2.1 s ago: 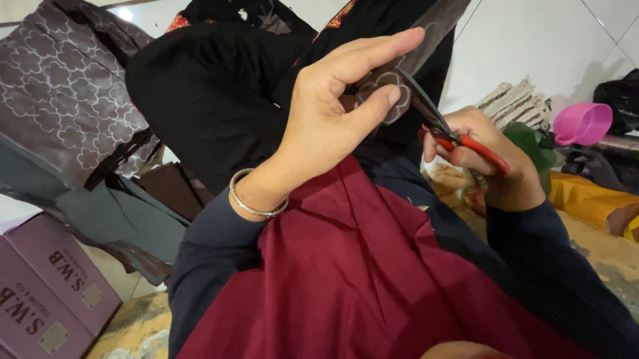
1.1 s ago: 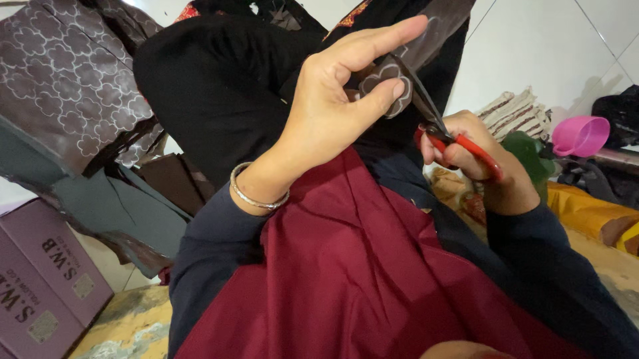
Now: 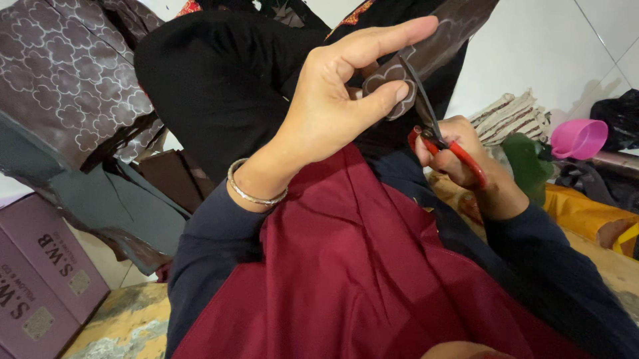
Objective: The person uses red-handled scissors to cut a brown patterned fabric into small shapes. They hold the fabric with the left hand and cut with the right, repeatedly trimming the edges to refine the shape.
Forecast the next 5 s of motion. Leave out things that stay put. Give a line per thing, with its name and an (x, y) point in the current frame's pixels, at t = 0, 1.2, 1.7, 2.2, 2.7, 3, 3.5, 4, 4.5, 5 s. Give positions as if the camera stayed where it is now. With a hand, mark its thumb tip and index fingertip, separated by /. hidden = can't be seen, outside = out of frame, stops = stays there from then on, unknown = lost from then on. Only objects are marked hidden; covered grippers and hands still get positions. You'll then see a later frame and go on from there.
red-handled scissors: (435, 136) (494, 101) (589, 105) (479, 55) (506, 23) (521, 22) (397, 107) (388, 90) stops
brown flower-patterned fabric sheet: (444, 36) (405, 38) (389, 20) (427, 82) (412, 61) (405, 41) (376, 15) stops
small brown fabric flower cutout: hidden hidden hidden hidden hidden (353, 10) outside (341, 4) (346, 12) (347, 20)
left hand: (399, 91)/(421, 29) (359, 46)/outside (336, 29)/outside (377, 75)/(384, 34) (377, 43)/(385, 26) (355, 26)/(362, 20) (332, 6)/(338, 7) (345, 15)/(347, 21) (352, 28)/(351, 34) (358, 32)/(361, 24)
right hand: (442, 159)/(429, 162) (533, 104)/(472, 135) (615, 55)/(582, 84) (447, 87)/(439, 49) (439, 53)/(456, 16) (491, 33)/(485, 30) (394, 119)/(387, 136) (381, 106)/(376, 118) (382, 105)/(375, 116) (389, 111)/(380, 119)

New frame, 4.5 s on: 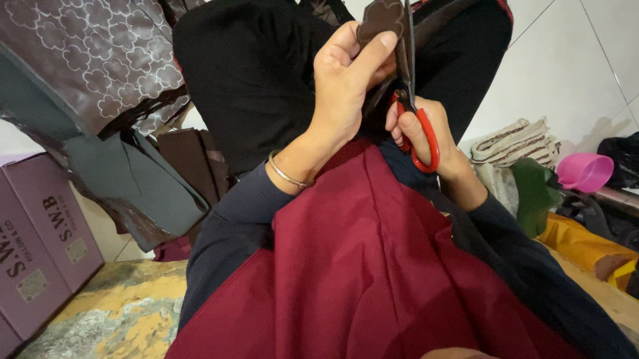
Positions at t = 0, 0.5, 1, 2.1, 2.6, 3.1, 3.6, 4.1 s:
red-handled scissors: (409, 100) (412, 101) (414, 101) (419, 107) (420, 99) (590, 78) (479, 60) (435, 77)
small brown fabric flower cutout: (381, 23) (382, 31) (384, 32) (384, 32) (389, 32) (395, 39) (419, 73) (385, 50)
left hand: (386, 39)/(383, 44) (392, 43)/(395, 36) (392, 45)/(400, 33) (391, 47)/(401, 33) (396, 47)/(399, 36) (389, 52)/(397, 37) (402, 75)/(410, 52) (392, 54)/(391, 44)
right hand: (404, 116)/(393, 126) (411, 123)/(397, 130) (414, 126)/(401, 133) (421, 128)/(412, 138) (429, 120)/(409, 135) (588, 67)/(552, 79) (434, 77)/(431, 79) (414, 110)/(407, 80)

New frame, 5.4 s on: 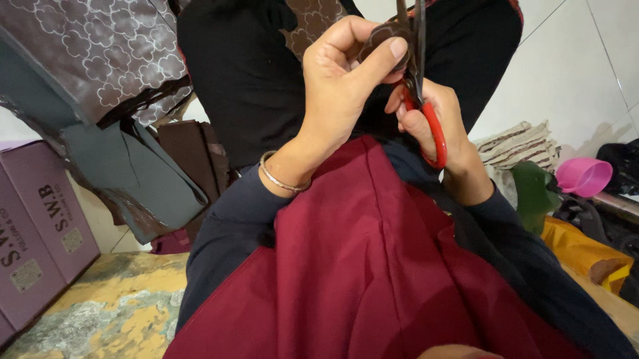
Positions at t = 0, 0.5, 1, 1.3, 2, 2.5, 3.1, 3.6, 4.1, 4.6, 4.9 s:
red-handled scissors: (415, 90) (416, 90) (419, 96) (422, 94) (426, 94) (476, 70) (493, 69) (449, 102) (431, 118) stops
small brown fabric flower cutout: (386, 47) (388, 49) (389, 53) (391, 52) (394, 57) (413, 84) (422, 75) (371, 34) stops
left hand: (396, 43)/(392, 41) (396, 47)/(393, 46) (396, 49)/(394, 51) (396, 49)/(396, 48) (403, 53)/(402, 49) (423, 89)/(420, 68) (411, 64)/(422, 64) (383, 46)/(385, 26) (387, 45)/(385, 32) (387, 48)/(387, 27) (386, 51)/(386, 31)
right hand: (412, 120)/(393, 107) (408, 119)/(396, 109) (425, 125)/(399, 121) (422, 125)/(396, 102) (428, 116)/(409, 117) (440, 86)/(433, 89) (446, 76)/(442, 88) (429, 115)/(430, 115) (406, 141)/(425, 135) (408, 143)/(427, 136) (409, 145)/(433, 140)

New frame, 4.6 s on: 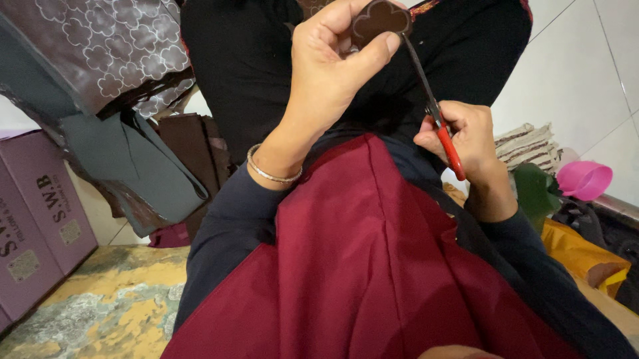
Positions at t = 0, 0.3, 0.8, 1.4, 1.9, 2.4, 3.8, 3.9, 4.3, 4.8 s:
red-handled scissors: (436, 115) (436, 114) (439, 112) (547, 92) (460, 123) (459, 129) (488, 128) (489, 126) (494, 124) (498, 127)
small brown fabric flower cutout: (380, 24) (380, 25) (381, 25) (377, 18) (400, 32) (403, 35) (412, 37) (415, 38) (417, 42) (419, 47)
left hand: (393, 38)/(394, 16) (392, 41)/(393, 20) (393, 38)/(392, 17) (388, 30)/(390, 6) (408, 49)/(412, 26) (413, 52)/(413, 27) (408, 56)/(415, 32) (412, 57)/(421, 32) (414, 62)/(427, 37) (415, 68)/(420, 60)
right hand: (410, 138)/(429, 131) (412, 140)/(436, 136) (417, 142)/(430, 133) (563, 101)/(505, 116) (440, 158)/(453, 137) (436, 161)/(452, 139) (469, 168)/(483, 141) (472, 169)/(487, 139) (479, 164)/(504, 136) (486, 169)/(494, 142)

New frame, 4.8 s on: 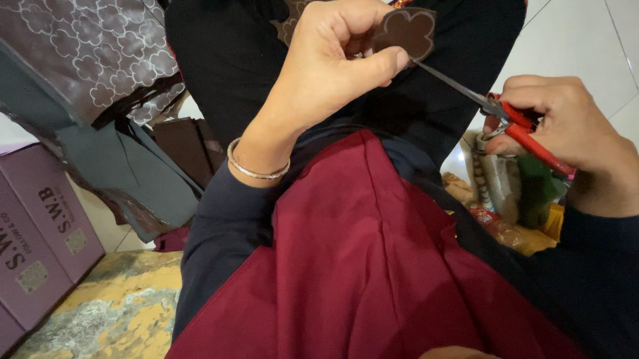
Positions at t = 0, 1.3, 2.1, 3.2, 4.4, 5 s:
red-handled scissors: (497, 112) (546, 76) (491, 72) (514, 91) (491, 78) (482, 78)
small brown fabric flower cutout: (406, 34) (419, 17) (438, 68) (446, 90) (419, 82) (413, 88)
left hand: (403, 56)/(408, 48) (422, 31)/(426, 16) (450, 77)/(450, 67) (453, 89)/(458, 88) (432, 76)/(433, 77) (424, 90)/(421, 85)
right hand: (486, 156)/(494, 127) (506, 119)/(513, 81) (454, 81)/(466, 75) (467, 96)/(467, 99) (440, 83)/(447, 85) (431, 96)/(435, 94)

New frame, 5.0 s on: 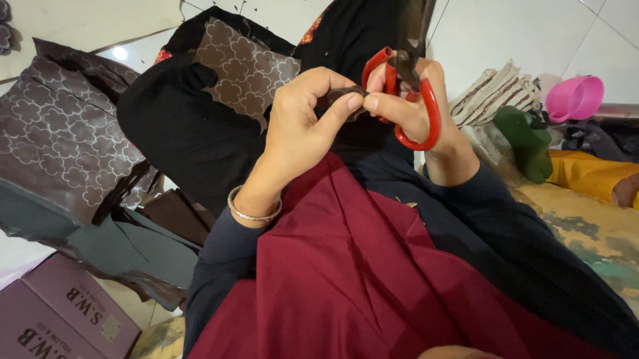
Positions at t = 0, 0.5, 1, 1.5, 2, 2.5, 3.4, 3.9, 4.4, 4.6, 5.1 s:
red-handled scissors: (407, 68) (414, 47) (413, 91) (413, 92) (420, 93) (419, 101) (428, 94) (437, 55) (379, 37) (378, 30) (371, 19)
small brown fabric flower cutout: (347, 99) (349, 88) (302, 52) (301, 74) (299, 84) (302, 95) (302, 94) (308, 82) (310, 75) (316, 72) (316, 75)
left hand: (356, 98)/(352, 94) (350, 77)/(358, 73) (305, 46)/(310, 37) (308, 68)/(309, 58) (308, 81)/(308, 73) (308, 92)/(313, 87) (312, 89)/(318, 86) (311, 79)/(319, 69) (322, 71)/(316, 63) (326, 69)/(316, 63) (325, 74)/(315, 71)
right hand: (368, 99)/(373, 95) (380, 75)/(378, 85) (402, 119)/(405, 109) (394, 125)/(411, 94) (403, 130)/(427, 95) (409, 141)/(416, 106) (413, 134)/(462, 95) (397, 105)/(403, 79) (341, 68)/(344, 40) (343, 64)/(345, 40) (344, 66)/(342, 46)

